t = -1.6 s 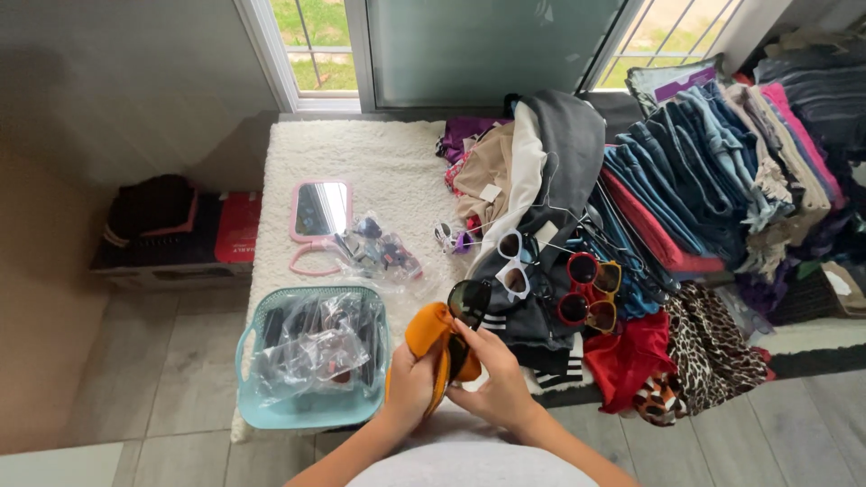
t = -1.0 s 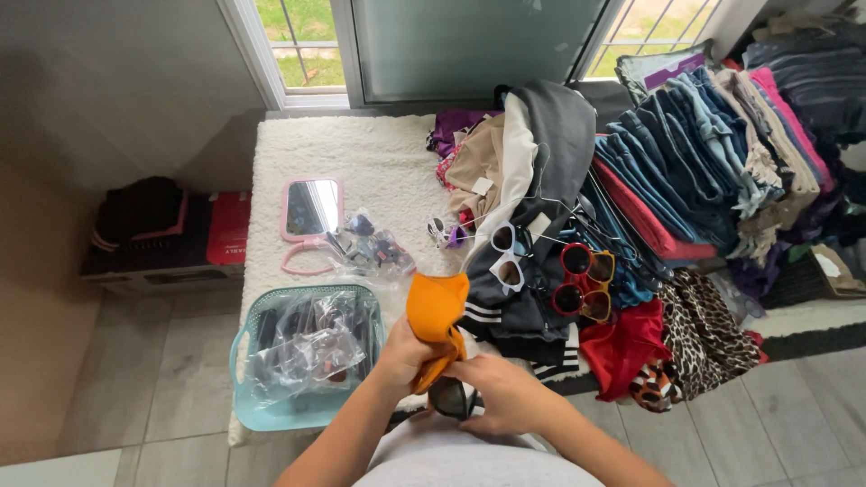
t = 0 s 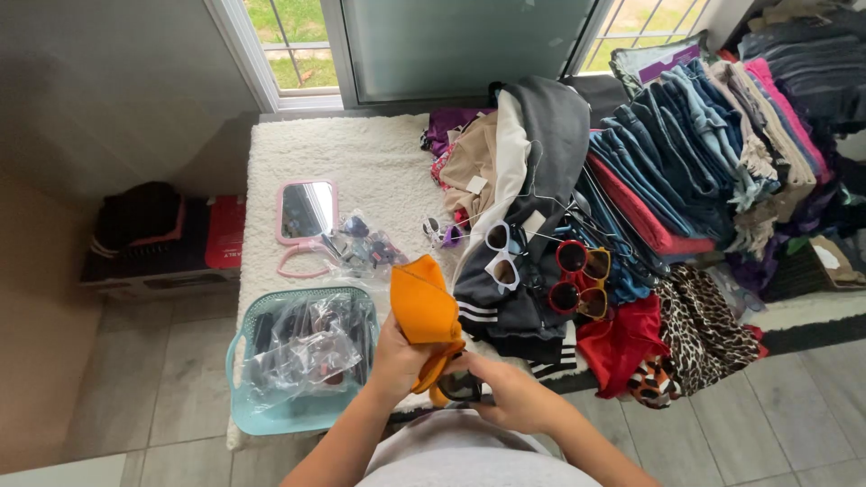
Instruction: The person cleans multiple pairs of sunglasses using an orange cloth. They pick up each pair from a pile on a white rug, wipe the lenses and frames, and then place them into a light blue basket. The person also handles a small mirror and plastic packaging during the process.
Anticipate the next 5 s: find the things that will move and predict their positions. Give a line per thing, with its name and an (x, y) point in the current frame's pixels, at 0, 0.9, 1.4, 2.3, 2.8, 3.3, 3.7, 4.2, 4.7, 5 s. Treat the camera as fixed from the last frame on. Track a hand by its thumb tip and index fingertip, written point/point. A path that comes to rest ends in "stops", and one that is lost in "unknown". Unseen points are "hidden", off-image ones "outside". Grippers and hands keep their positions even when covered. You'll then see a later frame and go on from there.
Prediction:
orange cloth: (426, 314) (423, 307) (412, 304) (421, 300) stops
black sunglasses: (455, 371) (455, 365) (467, 345) (485, 329) (522, 328) (556, 283) (540, 251) (554, 237) (549, 259) (540, 270)
left hand: (453, 340)/(438, 312) (445, 310)/(434, 303) (410, 315)/(384, 274) (469, 300)/(493, 276) (510, 274)/(522, 269) (558, 273)/(588, 223) (570, 205)/(569, 195) (581, 201)/(583, 191) (581, 232)/(574, 231) (566, 237)/(562, 235)
right hand: (480, 407)/(447, 376) (479, 402)/(448, 371) (486, 389)/(465, 355) (518, 359)/(502, 360) (571, 351)/(557, 316) (586, 316)/(579, 295) (567, 281)/(571, 252) (584, 242)/(586, 232) (599, 226)/(596, 228) (606, 220)/(601, 222)

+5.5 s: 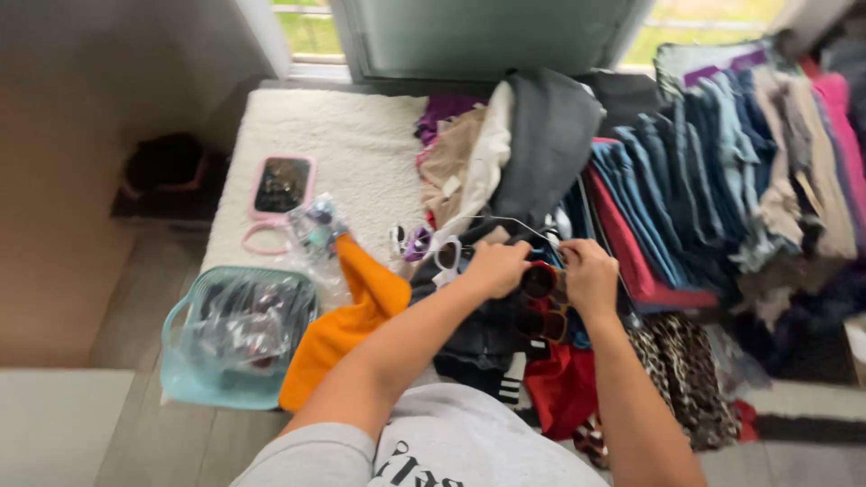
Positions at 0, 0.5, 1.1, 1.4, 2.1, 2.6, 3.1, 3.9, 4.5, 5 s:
bagged black-framed eyeglasses: (375, 379) (375, 379) (375, 379) (381, 374) (420, 389) (384, 402) (311, 393) (195, 387) (210, 389) (218, 383)
empty clear plastic sleeve: (230, 341) (230, 341) (230, 341) (230, 341) (230, 341) (230, 341) (230, 341) (230, 341) (335, 353) (379, 383)
left hand: (529, 263)/(524, 254) (376, 356)/(375, 354) (299, 417)/(302, 358) (277, 361)/(285, 346) (309, 379)/(323, 356) (342, 377)/(351, 358) (262, 377)/(273, 376) (138, 378)/(153, 378) (191, 391)/(192, 364) (213, 364)/(216, 353)
right hand: (565, 248)/(559, 249) (551, 255)/(557, 243) (392, 365)/(393, 356) (382, 379)/(384, 370) (423, 383)/(426, 378) (409, 396)/(401, 395) (356, 375)/(362, 369) (269, 370)/(242, 339) (365, 349)/(363, 337) (406, 381)/(405, 355)

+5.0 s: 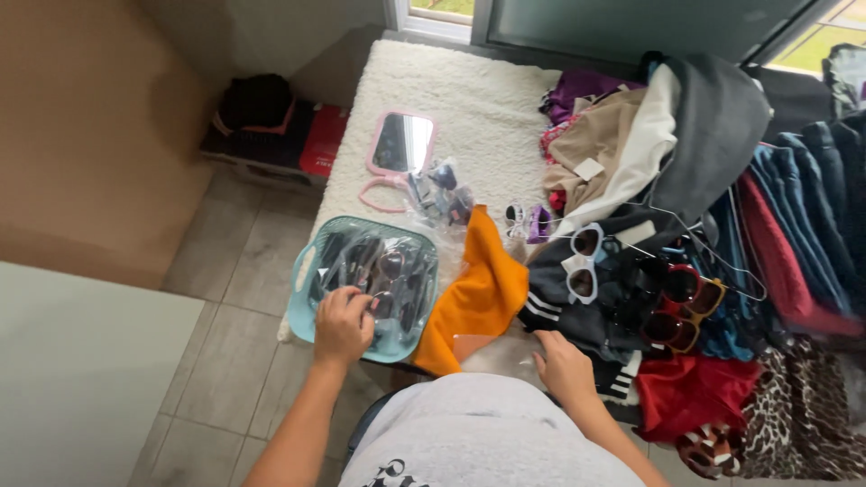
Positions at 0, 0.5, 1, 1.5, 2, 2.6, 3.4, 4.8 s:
empty clear plastic sleeve: (498, 354) (519, 345) (527, 334) (514, 334) (505, 346) (502, 353) (502, 350) (508, 348)
bagged dark round sunglasses: (441, 180) (441, 180) (443, 182) (309, 174) (267, 266) (363, 335) (358, 336) hidden
left hand: (366, 312)/(370, 302) (437, 198)/(452, 175) (451, 190)/(457, 190) (303, 198)/(292, 197) (272, 270)/(260, 284) (352, 334)/(351, 334) (342, 339)/(349, 326) (424, 203)/(426, 205)
right hand: (534, 358)/(535, 332) (577, 350)/(575, 343) (578, 334)/(575, 328) (562, 332)/(558, 325) (555, 361)/(549, 354) (535, 375)/(530, 370) (544, 360)/(540, 356) (549, 302)/(538, 295)

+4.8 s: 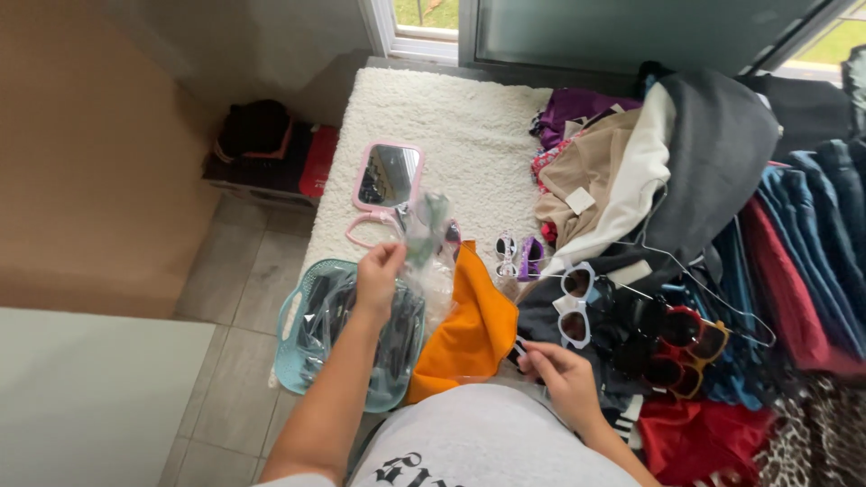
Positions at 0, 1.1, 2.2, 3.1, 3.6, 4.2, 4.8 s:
green mirrored sunglasses: (426, 230) (523, 378) (497, 398) (500, 404) (495, 400) (495, 395) (490, 396)
clear plastic sunglasses wrapper: (424, 235) (505, 377) (488, 390) (499, 395) (494, 396) stops
left hand: (403, 248)/(405, 251) (460, 364)/(452, 357) (438, 363)/(434, 368) (496, 402)/(492, 393) (500, 412)/(495, 385) (476, 389)/(473, 394) (484, 408)/(470, 405)
right hand: (534, 354)/(523, 346) (569, 370)/(571, 366) (537, 400)/(543, 403) (503, 392)/(504, 410) (504, 398)/(506, 414) (513, 396)/(514, 414) (491, 418)/(495, 426)

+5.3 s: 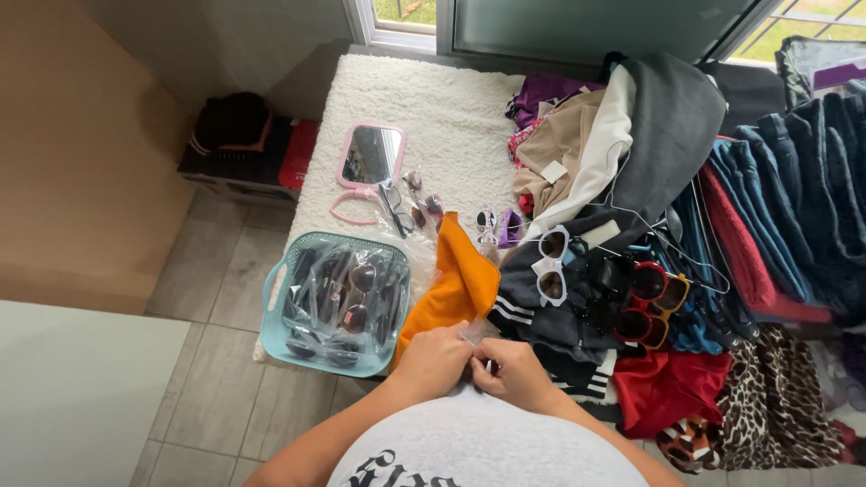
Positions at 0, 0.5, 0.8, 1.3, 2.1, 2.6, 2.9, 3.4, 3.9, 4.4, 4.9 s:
green mirrored sunglasses: (475, 344) (486, 326) (463, 293) (373, 254) (494, 299) (485, 299) (485, 302) (497, 292) (497, 285) (501, 284) (513, 304)
clear plastic sunglasses wrapper: (475, 334) (470, 315) (483, 294) (474, 330) (478, 338) stops
left hand: (469, 358)/(463, 358) (449, 321)/(445, 322) (421, 284)/(421, 280) (326, 261)/(327, 259) (445, 295)/(451, 296) (436, 285)/(447, 288) (436, 289)/(449, 294) (447, 293)/(451, 297) (445, 281)/(454, 286) (455, 281)/(456, 278) (458, 301)/(466, 286)
right hand: (476, 362)/(479, 369) (481, 363)/(491, 293) (519, 316)/(510, 300) (533, 350)/(515, 317) (512, 307)/(508, 307) (514, 319)/(519, 318) (519, 330)/(519, 323) (527, 302)/(527, 306) (529, 295)/(526, 299) (556, 288)/(538, 296) (576, 308)/(553, 334)

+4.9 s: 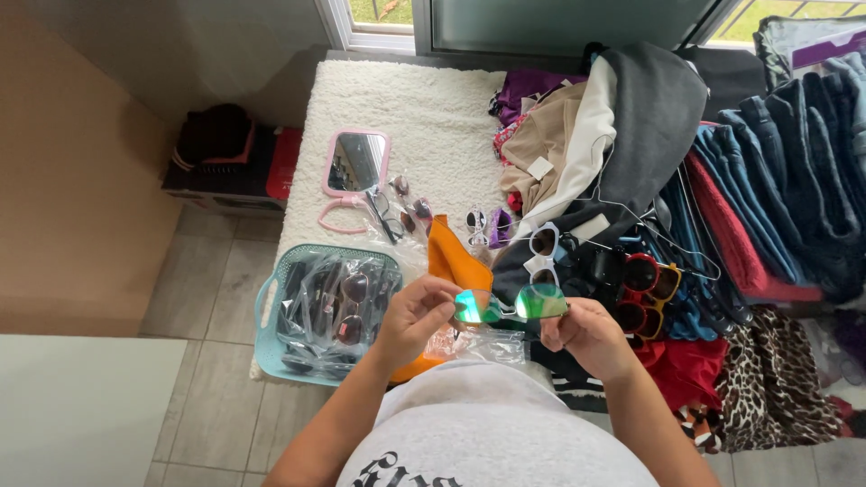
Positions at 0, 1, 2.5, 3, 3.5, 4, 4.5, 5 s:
orange cloth: (453, 273) (453, 273) (443, 287) (483, 305) (494, 328) (493, 332) (495, 336) (438, 291)
green mirrored sunglasses: (509, 304) (498, 331) (479, 258) (487, 265) (494, 271) (493, 281) (504, 277) (489, 305)
left hand: (453, 306)/(460, 290) (444, 313)/(447, 288) (425, 266)/(424, 270) (490, 319)/(480, 285) (509, 321)/(503, 304) (502, 315)/(494, 308) (504, 324)/(495, 309) (435, 279)/(447, 277)
right hand: (572, 304)/(550, 332) (553, 348)/(552, 366) (494, 308)/(491, 317) (477, 330)/(481, 331) (491, 326)/(507, 275) (483, 330)/(487, 302) (486, 322)/(493, 292) (476, 346)/(478, 307)

